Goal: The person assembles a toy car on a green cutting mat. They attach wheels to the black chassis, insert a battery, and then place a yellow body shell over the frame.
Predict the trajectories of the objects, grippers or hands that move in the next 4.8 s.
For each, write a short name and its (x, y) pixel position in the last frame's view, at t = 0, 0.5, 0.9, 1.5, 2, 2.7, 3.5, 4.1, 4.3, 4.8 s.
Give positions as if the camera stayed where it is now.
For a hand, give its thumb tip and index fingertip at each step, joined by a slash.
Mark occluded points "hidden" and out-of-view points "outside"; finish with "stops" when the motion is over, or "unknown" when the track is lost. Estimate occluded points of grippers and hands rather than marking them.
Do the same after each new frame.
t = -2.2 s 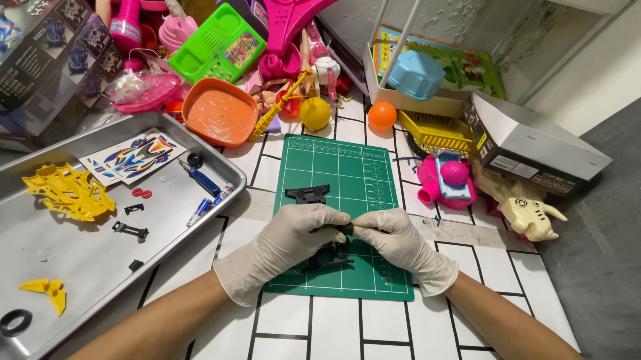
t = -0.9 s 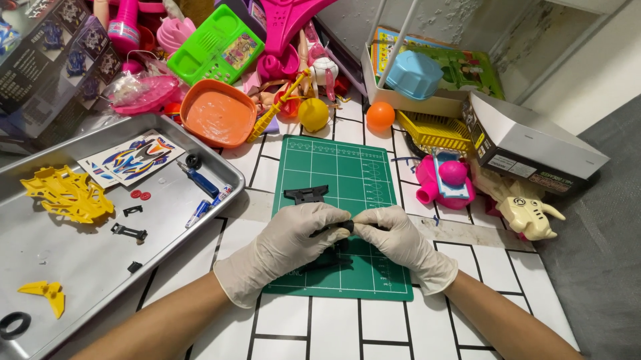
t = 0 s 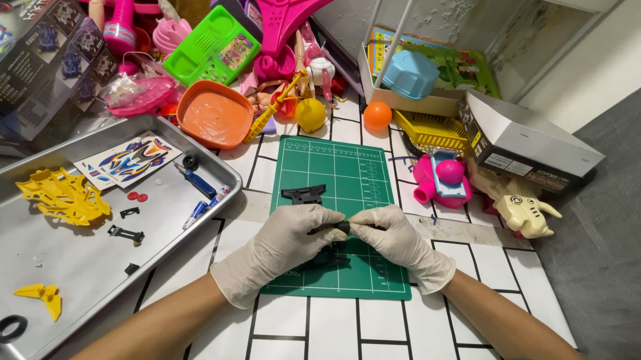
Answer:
left hand: (340, 230)/(344, 215) (339, 230)/(349, 216) (337, 230)/(348, 217) (339, 233)/(348, 219) (339, 231)/(348, 217) (337, 226)/(346, 207) (336, 233)/(349, 218) (340, 234)/(350, 218) (348, 224)/(351, 203) (337, 229)/(346, 222)

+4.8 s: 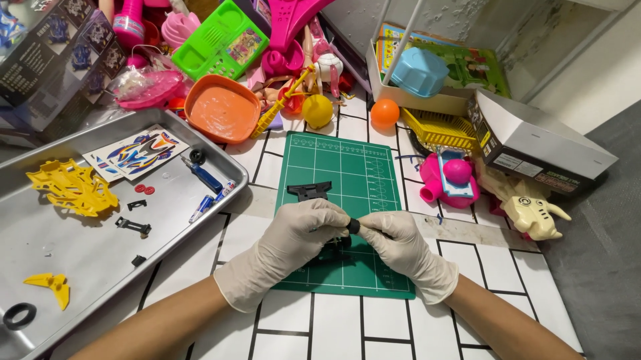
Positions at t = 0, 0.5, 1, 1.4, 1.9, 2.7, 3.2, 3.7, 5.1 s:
left hand: (343, 226)/(353, 220) (345, 227)/(353, 220) (341, 228)/(351, 222) (340, 225)/(349, 220) (348, 218)/(355, 211) (348, 224)/(355, 208) (347, 231)/(355, 220) (344, 217)/(347, 195) (341, 225)/(346, 209)

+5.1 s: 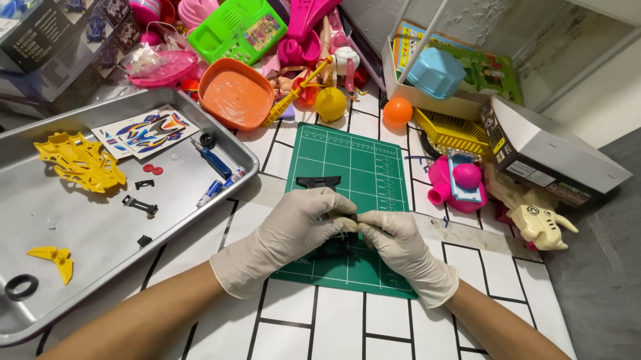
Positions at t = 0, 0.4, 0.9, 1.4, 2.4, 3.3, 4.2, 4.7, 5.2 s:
black wheel with metal axle: (354, 218) (357, 214) (357, 219) (358, 214) (355, 216) (357, 218) (379, 195) stops
yellow car body shell: (81, 163) (81, 163) (81, 163) (81, 163) (81, 163) (81, 163) (81, 163) (70, 173) (44, 207)
left hand: (352, 221)/(358, 205) (359, 216)/(366, 199) (355, 222)/(360, 207) (354, 215)/(366, 197) (354, 221)/(357, 206) (348, 217)/(360, 205) (122, 173)/(144, 108) (107, 186)/(99, 172) (80, 167)/(69, 154)
right hand: (360, 223)/(355, 222) (365, 218)/(358, 218) (360, 221)/(355, 219) (363, 218)/(355, 217) (361, 225)/(358, 221) (361, 222)/(357, 220) (383, 202)/(374, 202) stops

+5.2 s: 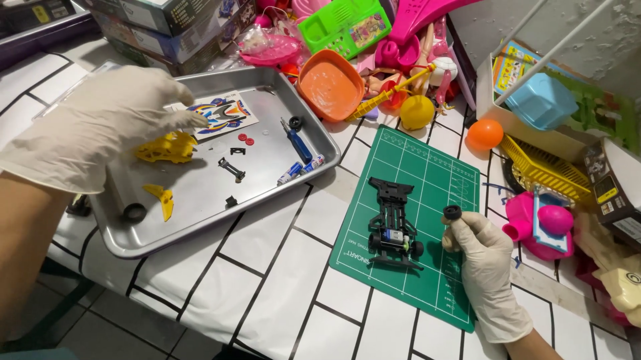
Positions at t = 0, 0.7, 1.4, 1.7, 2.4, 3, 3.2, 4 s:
black wheel with metal axle: (452, 213) (450, 214) (449, 213) (449, 214) (473, 207) stops
small black wheel: hidden hidden hidden (185, 200) (434, 208) (422, 223) stops
blue and white battery: (290, 173) (266, 182) (238, 191) stops
yellow car body shell: (166, 147) (149, 139) stops
left hand: (198, 120)/(190, 107) (266, 189)/(280, 192) (193, 220)/(195, 217) (194, 213)/(191, 216) (429, 214)/(439, 210) (432, 198)/(435, 188) (393, 156)/(388, 143) (378, 230)/(376, 180)
right hand: (456, 220)/(446, 218) (452, 221)/(445, 219) (453, 221)/(443, 219) (450, 222)/(445, 216) (467, 204)/(468, 203) (464, 206)/(469, 203) (462, 213)/(468, 203) (461, 203)/(473, 187)

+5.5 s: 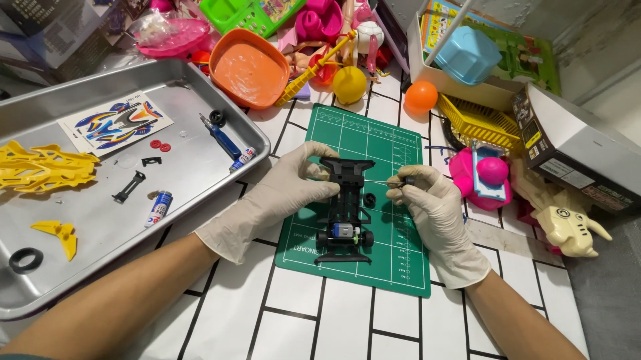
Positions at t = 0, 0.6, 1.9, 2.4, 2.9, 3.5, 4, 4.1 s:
black toy car chassis: (346, 208) (347, 210) (356, 216) (360, 217) stops
black wheel with metal axle: (407, 181) (410, 183) (387, 191) (389, 191) (391, 192) (389, 192) stops
left hand: (339, 191)/(335, 160) (343, 190)/(338, 158) (353, 200)/(349, 165) (354, 200)/(350, 165) (354, 199)/(352, 165) stops
right hand: (403, 187)/(404, 170) (408, 188)/(406, 171) (381, 200)/(391, 175) (385, 198)/(395, 177) (388, 197)/(396, 180) (386, 198)/(395, 180) (382, 197)/(391, 178) (384, 194)/(392, 175)

